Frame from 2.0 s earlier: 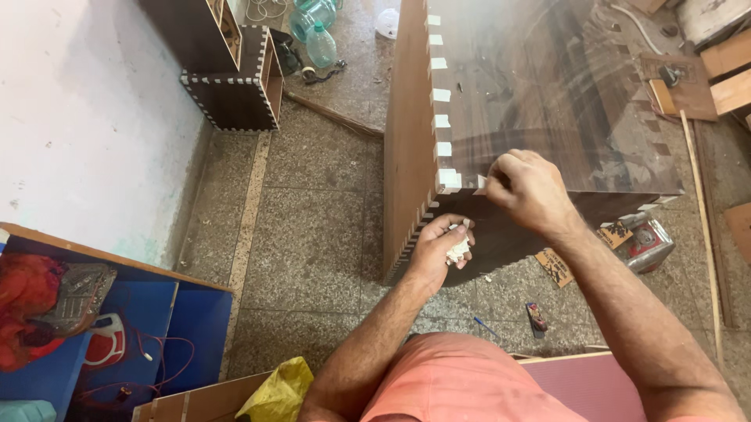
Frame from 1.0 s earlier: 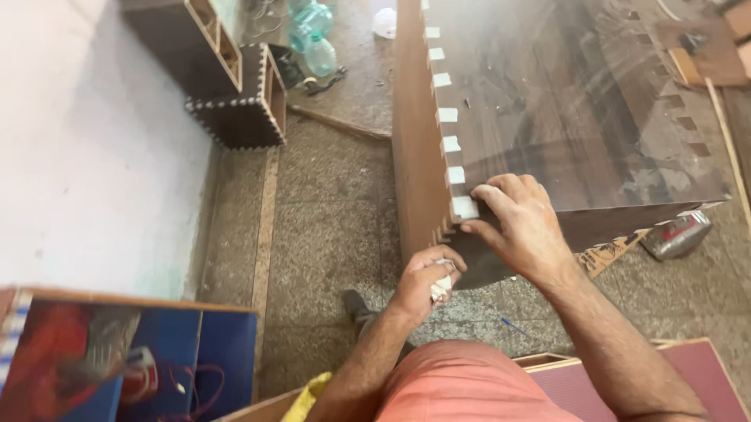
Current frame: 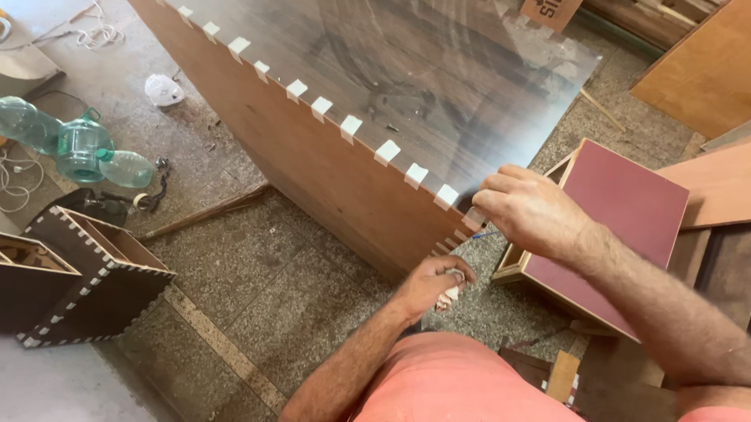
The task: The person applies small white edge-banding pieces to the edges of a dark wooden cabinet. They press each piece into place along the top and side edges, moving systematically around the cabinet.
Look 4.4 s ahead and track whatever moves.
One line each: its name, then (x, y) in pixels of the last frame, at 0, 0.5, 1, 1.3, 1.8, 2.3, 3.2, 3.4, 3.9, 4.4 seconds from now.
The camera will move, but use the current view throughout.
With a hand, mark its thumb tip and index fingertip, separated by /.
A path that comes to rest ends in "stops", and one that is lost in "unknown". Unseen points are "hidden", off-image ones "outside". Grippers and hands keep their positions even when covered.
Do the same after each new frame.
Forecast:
crumpled wad of masking tape: (448, 293) (431, 290) (434, 264) (443, 272) (438, 272) (465, 280) (465, 277) (456, 277) (404, 266) (370, 240)
white tape strip: (474, 217) (479, 206) (486, 223) (463, 256) hidden hidden hidden hidden hidden hidden
white tape strip: hidden hidden (488, 190) (488, 190) (502, 200) (504, 208) (486, 260) hidden hidden hidden
white tape strip: (446, 196) (446, 196) (446, 196) (446, 196) (446, 196) (446, 196) (446, 196) (446, 196) (446, 196) (475, 194)
left hand: (461, 279)/(473, 279) (446, 277)/(456, 281) (447, 246)/(460, 250) (459, 251)/(468, 253) (449, 252)/(455, 257) (475, 263)/(482, 266) (474, 258)/(483, 253) (461, 260)/(470, 255) (421, 245)/(424, 257) (398, 227)/(398, 238)
right hand: (483, 208)/(487, 205) (490, 208)/(488, 188) (480, 243)/(485, 241) (467, 263)/(467, 254) (500, 217)/(493, 196) (505, 217)/(507, 204) (486, 280)/(481, 272) (502, 275)/(502, 270) (472, 213)/(495, 200) (470, 206)/(490, 197)

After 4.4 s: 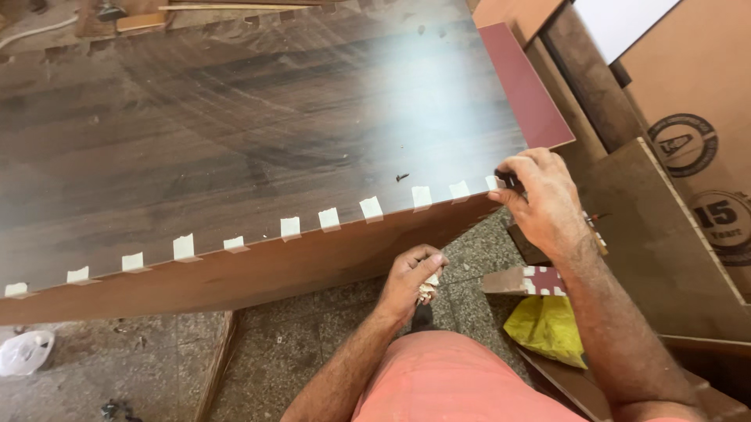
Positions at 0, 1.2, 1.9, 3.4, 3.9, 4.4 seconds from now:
crumpled wad of masking tape: (428, 287) (445, 256) (435, 258) stops
white tape strip: (421, 197) (421, 197) (421, 197) (442, 178) (457, 176) (458, 176)
left hand: (438, 256)/(445, 263) (454, 225)/(463, 226) (439, 224)/(450, 233) (438, 234)/(442, 230) (439, 236)/(445, 235) (434, 219)/(450, 228)
right hand: (493, 193)/(504, 174) (468, 199)/(477, 179) (467, 187)/(476, 172) (441, 191)/(453, 177) (462, 170)/(467, 168) (446, 243)/(446, 235)

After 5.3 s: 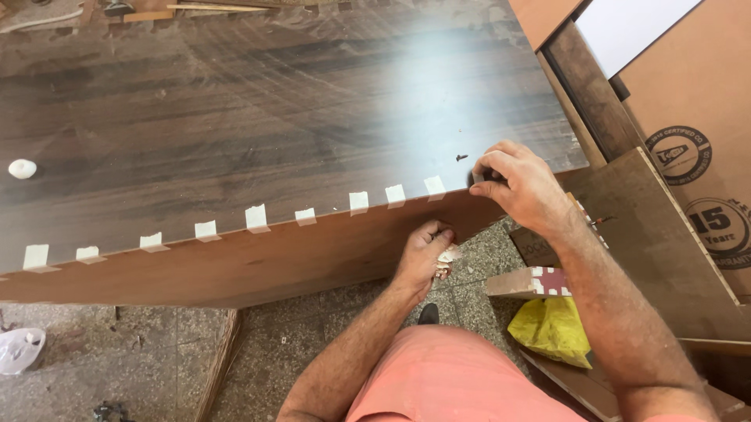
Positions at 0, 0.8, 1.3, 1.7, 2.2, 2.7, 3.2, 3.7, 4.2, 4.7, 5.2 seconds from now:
crumpled wad of masking tape: (446, 260) (449, 267) (411, 271) (417, 277) (428, 262) (430, 268) (393, 271) (403, 273) (399, 277) (374, 275) (383, 273)
white tape strip: (480, 176) (458, 244) hidden hidden hidden hidden hidden hidden hidden hidden hidden
white tape strip: (434, 186) (434, 186) (436, 187) (440, 189) (443, 212) hidden hidden hidden hidden hidden hidden
white tape strip: (395, 195) (395, 195) (395, 195) (395, 195) (395, 195) (395, 195) (398, 190) (417, 193) (387, 261) hidden hidden
left hand: (451, 232)/(455, 235) (454, 228)/(462, 229) (406, 242)/(414, 245) (409, 246)/(417, 248) (410, 230)/(429, 236) (421, 239)/(428, 241) (395, 240)/(401, 241) (411, 245)/(418, 247) (405, 239)/(414, 239) (379, 245)/(384, 246) (392, 246)/(398, 245)
right hand: (473, 190)/(480, 174) (457, 246)/(458, 236) (431, 188)/(442, 168) (434, 179)/(441, 167) (435, 203)/(438, 205) (413, 191)/(421, 169) (407, 188)/(419, 175) (449, 184)/(453, 181) (407, 258)/(408, 251) (396, 201)/(407, 189) (413, 184)/(416, 180)

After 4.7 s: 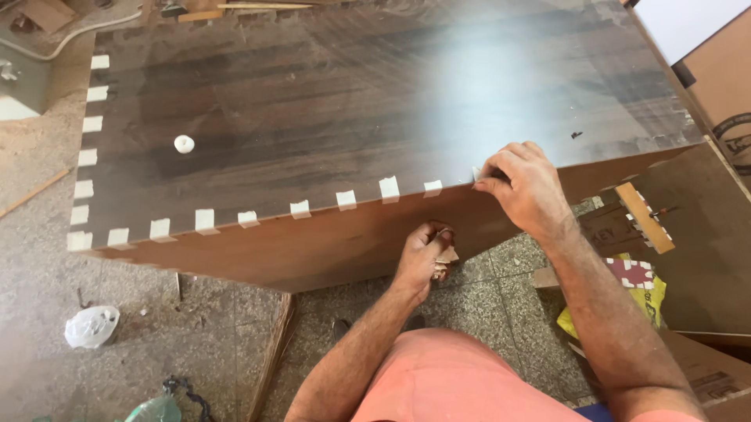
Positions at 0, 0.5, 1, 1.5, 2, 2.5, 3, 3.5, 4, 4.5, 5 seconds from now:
crumpled wad of masking tape: (444, 263) (453, 261) (461, 257) (445, 265) (447, 261) (444, 260) (438, 260) (439, 261) (434, 253) (430, 259) (411, 263)
white tape strip: (478, 176) (483, 172) (466, 235) hidden hidden hidden hidden hidden hidden hidden hidden
white tape strip: (433, 186) (433, 186) (433, 186) (447, 182) (448, 180) (440, 225) hidden hidden hidden hidden hidden
white tape strip: (390, 188) (390, 188) (390, 188) (390, 188) (390, 188) (390, 188) (416, 182) (399, 180) (403, 190) hidden hidden
left hand: (448, 233)/(452, 234) (462, 234)/(467, 233) (465, 226)/(478, 225) (452, 239)/(460, 242) (455, 238)/(462, 239) (453, 228)/(463, 227) (448, 236)/(453, 234) (448, 239)/(454, 238) (437, 225)/(449, 226) (434, 239)/(442, 239) (415, 242)/(424, 240)
right hand: (475, 187)/(486, 175) (494, 170)/(496, 166) (473, 242)/(478, 239) (453, 196)/(465, 184) (470, 190)/(477, 184) (459, 243)/(460, 237) (434, 202)/(448, 178) (443, 192)/(453, 181) (453, 196)/(458, 195) (435, 220)/(441, 205) (406, 205)/(420, 190)

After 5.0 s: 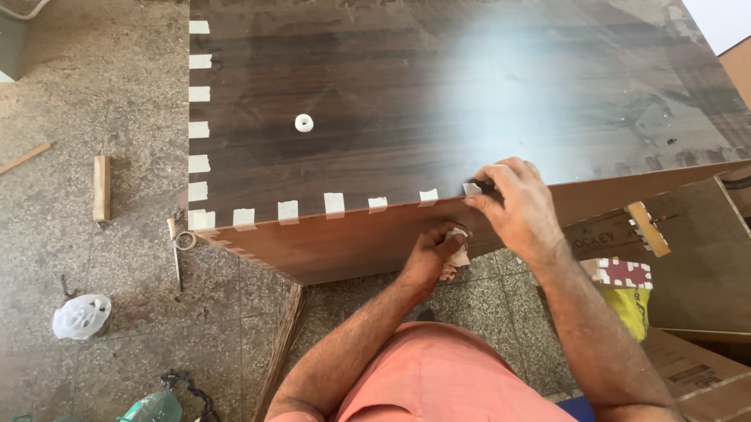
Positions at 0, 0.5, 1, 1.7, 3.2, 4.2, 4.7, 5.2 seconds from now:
crumpled wad of masking tape: (455, 257) (451, 259) (446, 258) (429, 273) (362, 286) (355, 290) (359, 292) (352, 289)
white tape strip: (472, 189) (444, 188) (456, 210) hidden hidden hidden hidden hidden
white tape strip: (428, 197) (428, 197) (428, 197) (446, 213) hidden hidden hidden hidden
white tape strip: (377, 204) (377, 204) (377, 204) (377, 204) (364, 210) (365, 210) (331, 297) hidden
left hand: (461, 236)/(468, 234) (457, 238)/(465, 238) (443, 232)/(458, 237) (426, 254)/(430, 249) (367, 260)/(377, 260) (357, 265)/(367, 266) (361, 267)/(369, 263) (350, 269)/(357, 268)
right hand: (466, 199)/(479, 184) (470, 184)/(474, 183) (474, 211)/(475, 211) (430, 203)/(444, 192) (394, 205)/(405, 197) (411, 194)/(417, 193) (380, 284)/(376, 276) (365, 203)/(377, 185)

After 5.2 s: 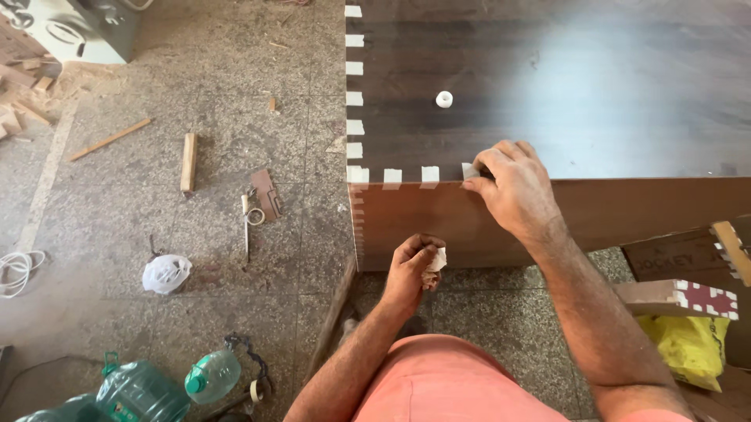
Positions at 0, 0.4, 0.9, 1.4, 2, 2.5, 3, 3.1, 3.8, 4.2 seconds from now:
crumpled wad of masking tape: (433, 267) (418, 255) (396, 261) (414, 264) (412, 262) (413, 255) (418, 257) (421, 255) (418, 253) (413, 251)
white tape strip: (471, 171) (465, 175) (461, 185) hidden hidden hidden hidden hidden hidden hidden
white tape strip: (431, 175) (431, 175) (431, 175) (431, 175) (439, 178) (441, 177) (435, 179) (435, 179) (447, 179) (447, 179)
left hand: (433, 248)/(440, 248) (423, 237)/(430, 240) (407, 238)/(418, 244) (420, 241)/(429, 243) (416, 238)/(421, 242) (417, 229)/(425, 235) (425, 225)/(434, 230) (426, 230)/(433, 235) (426, 229)/(431, 237) (422, 225)/(429, 233)
right hand: (465, 184)/(478, 168) (464, 195)/(476, 190) (481, 195)/(483, 199) (441, 216)/(444, 210) (442, 189)/(457, 174) (454, 174)/(460, 177) (432, 234)/(434, 229) (442, 214)/(449, 204) (440, 192)/(451, 184) (451, 181)/(458, 182)

